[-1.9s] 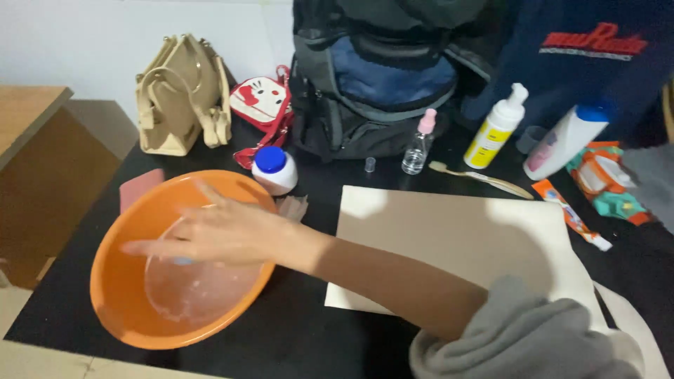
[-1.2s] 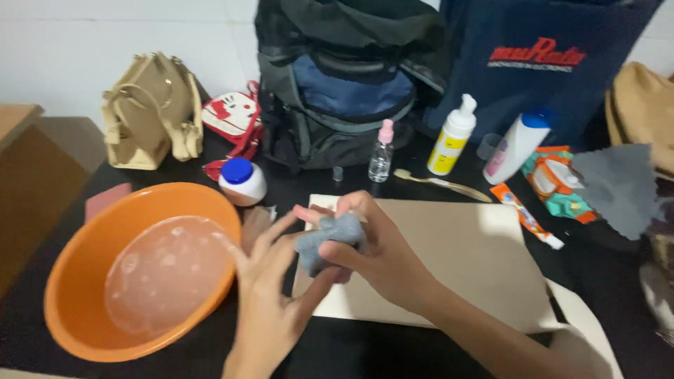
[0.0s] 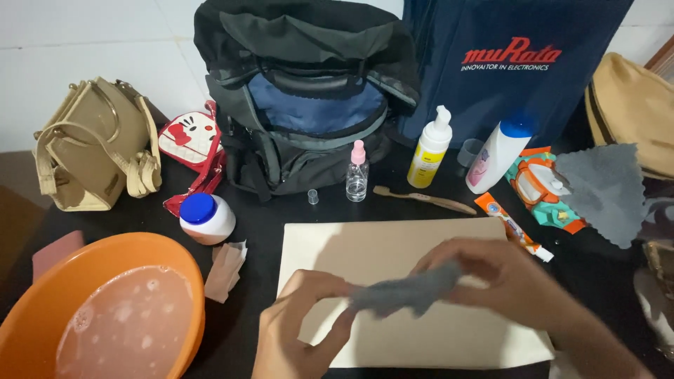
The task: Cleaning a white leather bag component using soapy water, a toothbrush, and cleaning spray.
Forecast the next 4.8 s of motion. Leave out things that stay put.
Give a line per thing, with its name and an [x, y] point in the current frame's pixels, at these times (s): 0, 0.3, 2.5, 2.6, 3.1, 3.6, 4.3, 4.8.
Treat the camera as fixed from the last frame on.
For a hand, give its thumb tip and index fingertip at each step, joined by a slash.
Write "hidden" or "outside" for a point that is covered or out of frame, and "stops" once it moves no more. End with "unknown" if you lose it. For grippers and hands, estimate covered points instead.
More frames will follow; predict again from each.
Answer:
small gray cleaning cloth: [405, 292] [537, 103] [514, 118] stops
white leather bag: [405, 291] [405, 291] [405, 291] [405, 291] [401, 287] [381, 289] stops
left hand: [345, 309]/[354, 290] [302, 314]/[306, 286] unknown
right hand: [439, 287]/[432, 272] [563, 101]/[564, 109] [571, 294]/[572, 257] [527, 295]/[532, 262] [499, 293]/[507, 252] [483, 291]/[487, 252] [432, 327]/[433, 304] [340, 188]/[365, 136]

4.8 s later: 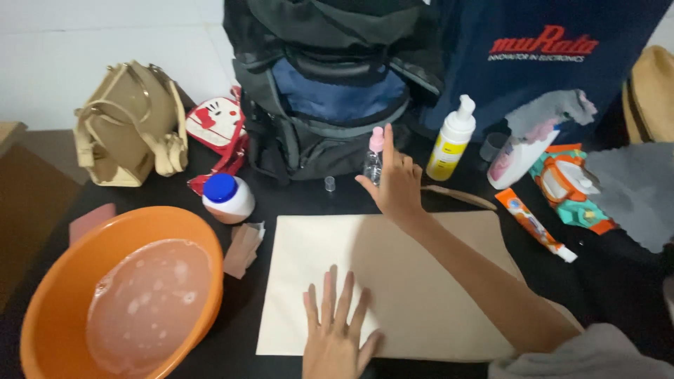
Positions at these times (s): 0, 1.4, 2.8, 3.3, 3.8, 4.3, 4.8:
clear spray bottle with pink nozzle: [374, 159] [530, 321] [671, 333] [372, 173] stops
white and yellow foam pump bottle: [451, 142] [451, 142] [451, 142] [451, 142] [453, 137] [445, 130] [444, 136]
left hand: [384, 332]/[366, 291] [371, 324]/[369, 308] stops
right hand: [360, 179]/[388, 128] [508, 332]/[527, 252] [620, 312]/[669, 261] [361, 182]/[375, 116] [434, 148]/[494, 101] [426, 147]/[453, 119] [429, 144]/[451, 121]

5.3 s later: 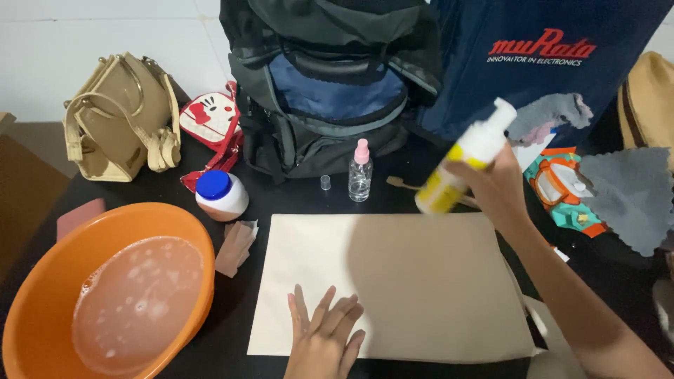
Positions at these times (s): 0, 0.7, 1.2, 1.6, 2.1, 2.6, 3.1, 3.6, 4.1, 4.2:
white and yellow foam pump bottle: [465, 158] [468, 273] [463, 269] [444, 265] [453, 277] [468, 303] [468, 302] [468, 341] [461, 344] [460, 349]
left hand: [361, 331]/[361, 310] [357, 325]/[359, 313] [349, 325]/[361, 318] [342, 323]/[355, 320] [337, 326]/[351, 320] [340, 329]/[351, 320] stops
right hand: [448, 164]/[473, 146] [444, 269]/[423, 211] [436, 264]/[419, 222] [422, 267]/[394, 217] [428, 279]/[399, 225] [442, 303]/[409, 248] [439, 298]/[416, 246] [446, 340]/[424, 287] [438, 349]/[422, 279] [434, 352]/[424, 288]

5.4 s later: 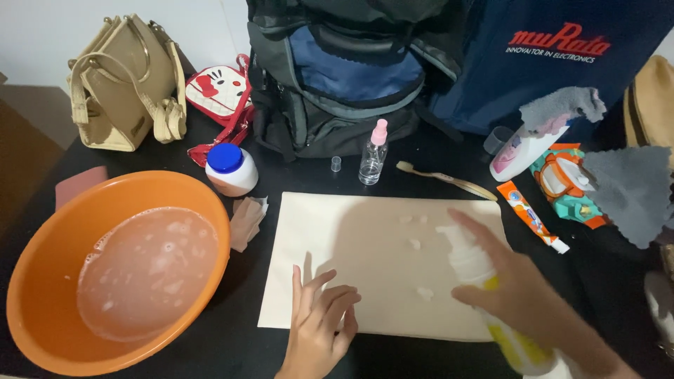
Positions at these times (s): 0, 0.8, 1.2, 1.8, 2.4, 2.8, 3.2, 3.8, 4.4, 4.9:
white and yellow foam pump bottle: [495, 297] [473, 294] [474, 294] [474, 249] [470, 249] [468, 164] [450, 128] stops
beige toothbrush: [447, 179] [447, 179] [447, 179] [447, 179] [447, 179] [447, 179] [447, 179] [447, 178] [461, 162] [483, 250]
left hand: [345, 309]/[356, 300] [345, 307]/[356, 299] [346, 307]/[356, 298] [345, 307]/[356, 299] [376, 263]/[378, 234] [394, 298]/[391, 244] [401, 350]/[387, 337] [410, 372]/outside [333, 293]/[336, 285] [324, 208]/[329, 197]
right hand: [460, 295]/[452, 212] [442, 291]/[417, 233] [446, 290]/[424, 241] [443, 253]/[453, 176] [460, 277]/[424, 159] [449, 175]/[487, 96] [435, 124]/[480, 85] [447, 194]/[451, 178] [469, 174]/[475, 176] [501, 275]/[483, 252]

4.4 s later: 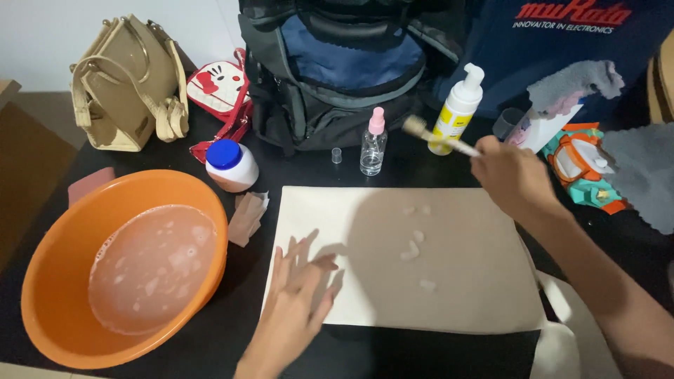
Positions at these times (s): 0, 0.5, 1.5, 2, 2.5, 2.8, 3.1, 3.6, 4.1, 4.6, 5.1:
beige toothbrush: [463, 147] [487, 238] [444, 250] [467, 252] [451, 234] [462, 223] [479, 295] [482, 297] [484, 266] [484, 249] [465, 295]
left hand: [330, 287]/[334, 278] [324, 200]/[328, 190] stops
right hand: [474, 161]/[481, 161] [508, 265]/[490, 241] [469, 266]/[444, 248] [515, 269]/[476, 259] [472, 244]/[449, 236] [496, 237]/[468, 228] [511, 299]/[490, 299] [514, 300]/[493, 298] [521, 266]/[495, 267] [531, 270]/[494, 251] [480, 339]/[474, 302]

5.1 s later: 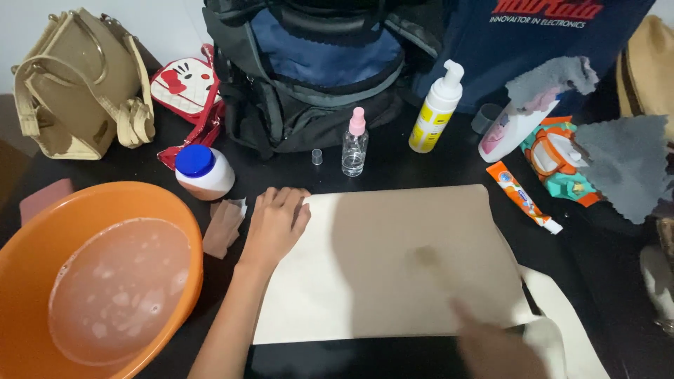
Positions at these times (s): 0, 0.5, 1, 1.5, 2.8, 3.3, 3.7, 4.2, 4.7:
beige toothbrush: [451, 295] [438, 244] [400, 236] [434, 228] [430, 319] [433, 308] [436, 299] [439, 287] [448, 264]
right hand: [466, 335]/[458, 299] [446, 272]/[440, 243] [406, 265]/[402, 235] [436, 255]/[436, 228] [468, 357]/[462, 321] unknown

